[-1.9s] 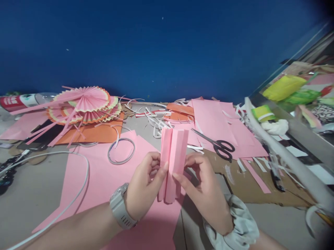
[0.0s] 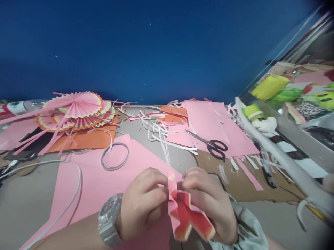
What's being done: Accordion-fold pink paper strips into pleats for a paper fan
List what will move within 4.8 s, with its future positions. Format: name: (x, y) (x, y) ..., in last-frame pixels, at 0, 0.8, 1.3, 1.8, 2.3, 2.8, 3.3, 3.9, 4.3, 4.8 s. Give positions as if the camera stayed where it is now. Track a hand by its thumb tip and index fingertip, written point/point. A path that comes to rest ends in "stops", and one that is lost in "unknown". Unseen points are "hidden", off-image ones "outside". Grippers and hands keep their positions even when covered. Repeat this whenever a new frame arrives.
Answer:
pleated pink paper: (183, 210) (187, 202) (185, 197) (189, 210) (175, 197) (172, 190) (168, 188) (175, 196) (181, 198) (180, 200)
left hand: (164, 199)/(174, 202) (177, 209)/(181, 216) (179, 207)/(178, 220) unknown
right hand: (184, 210)/(181, 206) (192, 207)/(186, 213) (183, 200)/(186, 195) (188, 214)/(195, 208) (187, 174)/(175, 166) (180, 173)/(171, 159) (171, 183)/(165, 168) (176, 180)/(177, 177) (174, 180)/(175, 174) (180, 189)/(189, 178)

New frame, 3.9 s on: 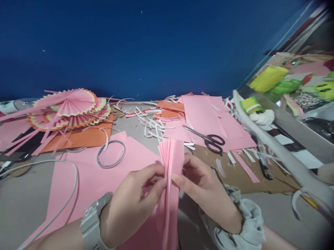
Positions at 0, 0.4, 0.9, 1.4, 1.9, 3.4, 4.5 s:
pleated pink paper: (171, 191) (177, 193) (175, 195) (167, 203) (162, 194) (167, 161) (167, 158)
left hand: (167, 178)/(171, 182) (174, 193)/(176, 197) (172, 192)/(178, 195) (166, 183)/(169, 193) (171, 188)/(166, 200) (148, 159)/(150, 157) (141, 153)/(146, 156)
right hand: (171, 175)/(173, 173) (169, 175)/(171, 170) (175, 184)/(184, 173) (180, 157)/(187, 168) (178, 160)/(177, 151) (184, 161)/(180, 156) (193, 146)/(181, 148)

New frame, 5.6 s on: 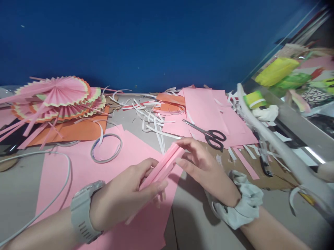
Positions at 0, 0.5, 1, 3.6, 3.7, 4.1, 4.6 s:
pleated pink paper: (158, 177) (159, 190) (167, 190) hidden hidden hidden hidden
left hand: (167, 179)/(165, 181) (161, 170)/(155, 184) (159, 179)/(163, 176) unknown
right hand: (177, 157)/(175, 145) (174, 164)/(168, 148) (174, 195)/(175, 191) unknown

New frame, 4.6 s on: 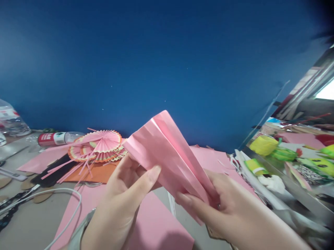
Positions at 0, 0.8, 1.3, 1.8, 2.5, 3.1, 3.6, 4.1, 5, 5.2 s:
pleated pink paper: (172, 161) (185, 149) (181, 153) (178, 160) (179, 160) (182, 163) (178, 167) (162, 196) (161, 211) (162, 212)
left hand: (157, 166)/(154, 148) (145, 154)/(147, 147) (145, 170)/(146, 178) (150, 180)/(149, 190) (145, 175)/(142, 183) (148, 179)/(146, 186) (150, 181)/(138, 204) (151, 206)/(144, 228) (151, 222)/(150, 240) (149, 220)/(151, 238)
right hand: (181, 190)/(186, 200) (211, 163)/(211, 155) (209, 168)/(205, 161) (211, 162)/(205, 166) (206, 175)/(206, 181) (207, 181)/(226, 203) (197, 186)/(201, 206) (174, 206)/(173, 218) (175, 222)/(175, 244) (176, 221)/(176, 243)

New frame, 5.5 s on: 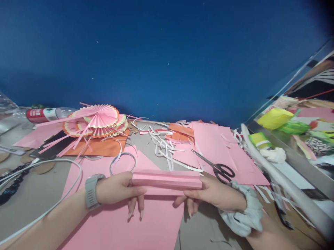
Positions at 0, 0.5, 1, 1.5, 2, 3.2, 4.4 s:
pleated pink paper: (166, 183) (163, 173) (164, 173) (162, 187) (171, 234) (166, 196) (160, 203)
left hand: (148, 190)/(146, 213) (146, 178)/(135, 200) (144, 180)/(137, 198) (141, 182)/(146, 179) (170, 226)/(162, 220) (173, 181)/(165, 189) (171, 182)/(165, 192)
right hand: (183, 190)/(172, 187) (181, 178)/(184, 191) (179, 180)/(184, 198) (189, 178)/(183, 182) (186, 203)/(173, 202) (179, 181)/(179, 179) (175, 181)/(173, 187)

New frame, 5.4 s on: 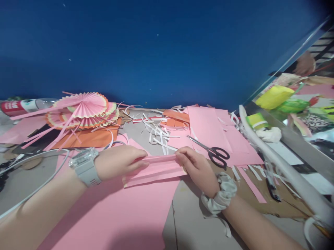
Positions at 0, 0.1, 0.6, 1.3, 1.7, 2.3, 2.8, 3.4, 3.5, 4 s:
pleated pink paper: (156, 170) (155, 170) (158, 162) (160, 156) (160, 172) (172, 207) (166, 196) (162, 185) (160, 182) (156, 175)
left hand: (149, 162)/(137, 168) (148, 163)/(136, 167) (145, 155)/(135, 159) (146, 150)/(136, 154) (152, 160)/(148, 166) (154, 199)/(161, 191) (154, 185)/(157, 183) (145, 170)/(145, 174) (143, 168)/(143, 171) (137, 157)/(134, 164)
right hand: (179, 153)/(177, 160) (179, 153)/(178, 160) (186, 148)/(184, 155) (189, 147)/(186, 152) (171, 166)/(168, 164) (173, 195)/(179, 192) (165, 183)/(167, 187) (175, 173)/(181, 181) (176, 172)/(182, 179) (179, 166)/(182, 174)

